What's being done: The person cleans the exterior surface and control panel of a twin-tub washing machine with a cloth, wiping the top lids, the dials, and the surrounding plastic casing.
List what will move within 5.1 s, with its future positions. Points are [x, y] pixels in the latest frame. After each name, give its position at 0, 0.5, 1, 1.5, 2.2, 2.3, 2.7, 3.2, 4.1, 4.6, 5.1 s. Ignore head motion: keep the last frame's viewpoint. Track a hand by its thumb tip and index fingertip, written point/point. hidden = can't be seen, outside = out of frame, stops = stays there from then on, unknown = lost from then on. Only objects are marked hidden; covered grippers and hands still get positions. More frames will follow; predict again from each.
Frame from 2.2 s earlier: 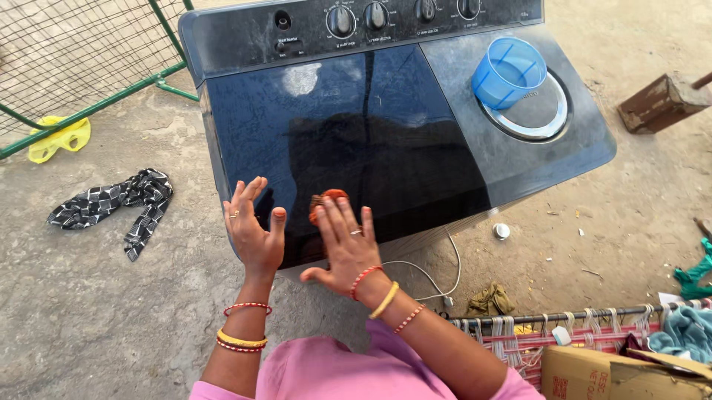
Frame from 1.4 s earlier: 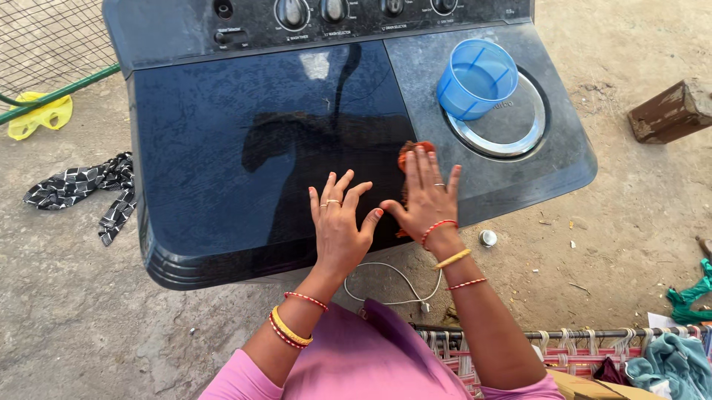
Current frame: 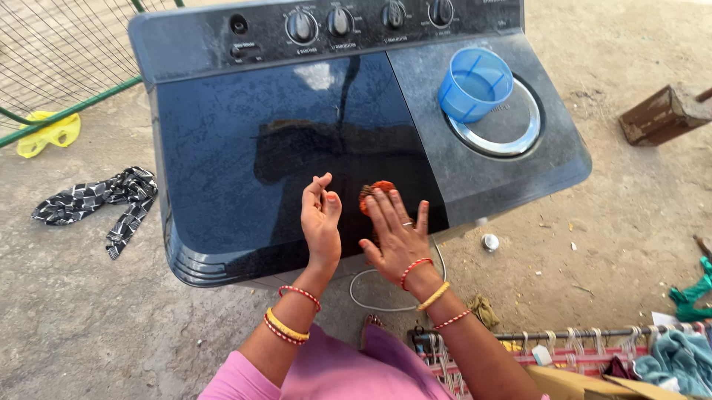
orange cleaning cloth: [377, 197] [401, 139] [254, 134] [306, 94] [406, 126] [403, 140] [380, 111] [382, 57] [238, 63] [172, 73] [163, 154]
left hand: [335, 193]/[330, 176] [319, 206]/[267, 168] [304, 187]/[249, 157] [304, 186]/[252, 157] [315, 191]/[266, 158] [322, 194]/[270, 157] [326, 198]/[270, 154] [326, 195]/[262, 153] [319, 201]/[257, 153] [313, 191]/[244, 155] [286, 201]/[211, 181]
right hand: [362, 242]/[372, 196] [380, 168]/[399, 131] [254, 181]/[248, 134] [288, 129]/[299, 87] [375, 147]/[404, 117] [372, 162]/[402, 130] [354, 139]/[376, 104] [347, 65]/[380, 42] [209, 100]/[228, 58] [162, 115]/[159, 74] [185, 193]/[156, 159]

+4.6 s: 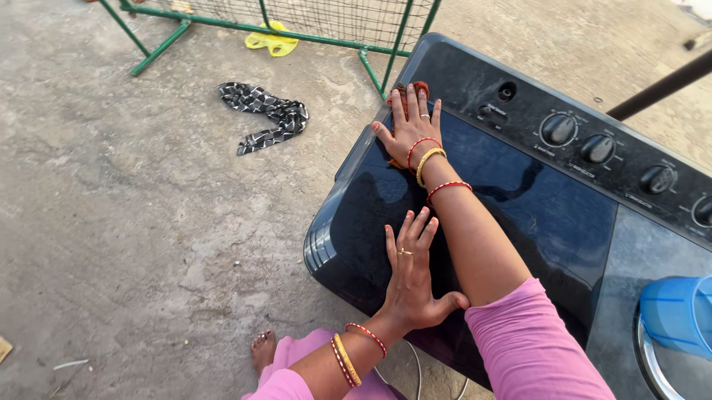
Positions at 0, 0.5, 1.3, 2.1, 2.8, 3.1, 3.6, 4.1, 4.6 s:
orange cleaning cloth: [408, 98] [354, 156] [474, 161] [560, 250] [446, 214] [379, 162] [388, 101] [387, 91] [363, 138]
left hand: [471, 305]/[429, 218] [444, 298]/[388, 222] [450, 294]/[404, 224] [433, 267]/[410, 223] [332, 211]/[318, 181] [324, 190]/[312, 172] [340, 189]/[330, 171] [335, 182]/[330, 170] [300, 173]/[323, 177]
right hand: [375, 124]/[397, 90] [343, 198]/[345, 155] [444, 178]/[470, 148] [521, 241]/[565, 237] [400, 224]/[444, 203] [343, 192]/[375, 155] [362, 117]/[382, 94] [360, 111]/[384, 83] [337, 160]/[358, 131]

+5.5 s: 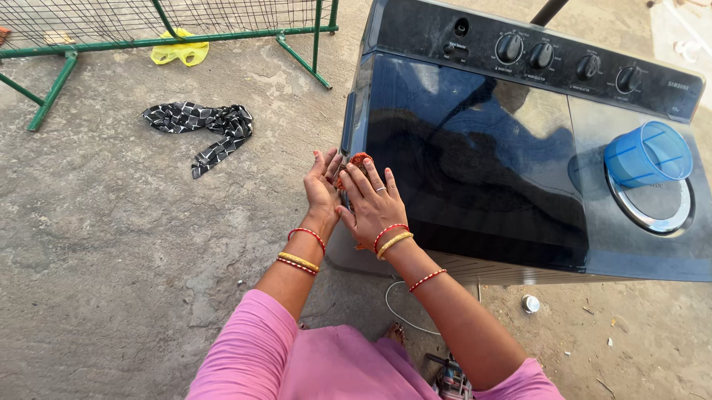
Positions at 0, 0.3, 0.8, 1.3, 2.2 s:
orange cleaning cloth: [355, 168] [369, 181] [437, 219] [496, 208] [413, 164]
left hand: [314, 152]/[336, 147] [358, 152]/[353, 140] [362, 168]/[342, 152] [368, 169]/[351, 153] [352, 178]/[338, 161]
right hand: [338, 208]/[344, 170] [350, 232]/[354, 188] [393, 266]/[432, 215] [438, 238]/[493, 202] [376, 203]/[408, 158]

